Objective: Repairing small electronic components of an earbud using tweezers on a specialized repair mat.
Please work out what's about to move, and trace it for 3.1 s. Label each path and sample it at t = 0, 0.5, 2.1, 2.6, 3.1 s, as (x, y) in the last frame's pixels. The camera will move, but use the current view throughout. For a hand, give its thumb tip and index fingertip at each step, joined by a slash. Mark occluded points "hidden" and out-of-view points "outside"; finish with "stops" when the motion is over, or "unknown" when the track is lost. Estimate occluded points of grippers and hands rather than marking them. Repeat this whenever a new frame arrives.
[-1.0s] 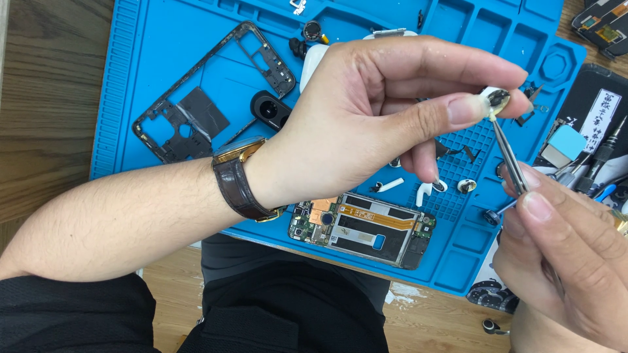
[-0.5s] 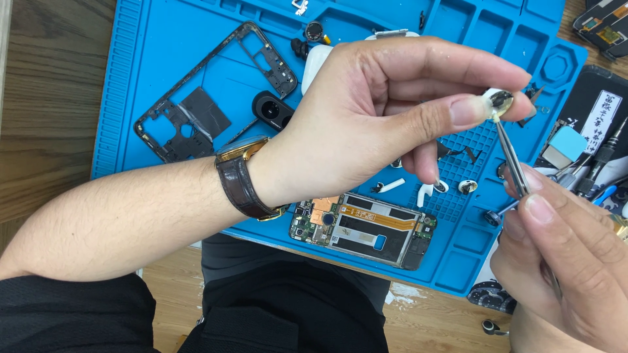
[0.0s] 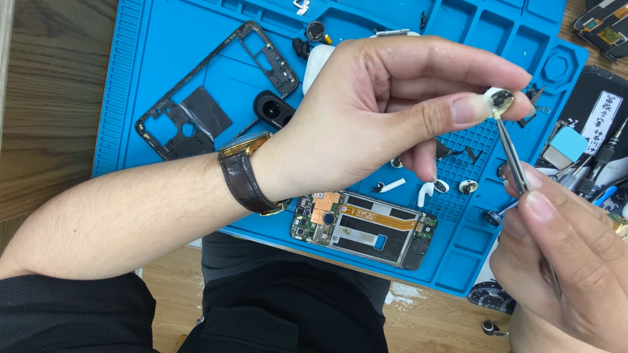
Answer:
metal tweezers: (523, 188) (523, 186) (589, 199) (539, 213) (522, 207)
opened white earbud head: (499, 100) (498, 99) hidden (396, 175) (396, 175)
small pale glue scrap: (496, 116) (497, 114) (565, 106) (490, 144) hidden
left hand: (476, 114)/(514, 79) (473, 113)/(510, 76) (420, 154)/(421, 154) (484, 134)/(488, 136) (488, 135)/(473, 142)
right hand: (507, 216)/(530, 198) (509, 215)/(528, 195) (566, 231)/(598, 191) (530, 234)/(514, 207) (517, 240)/(522, 210)

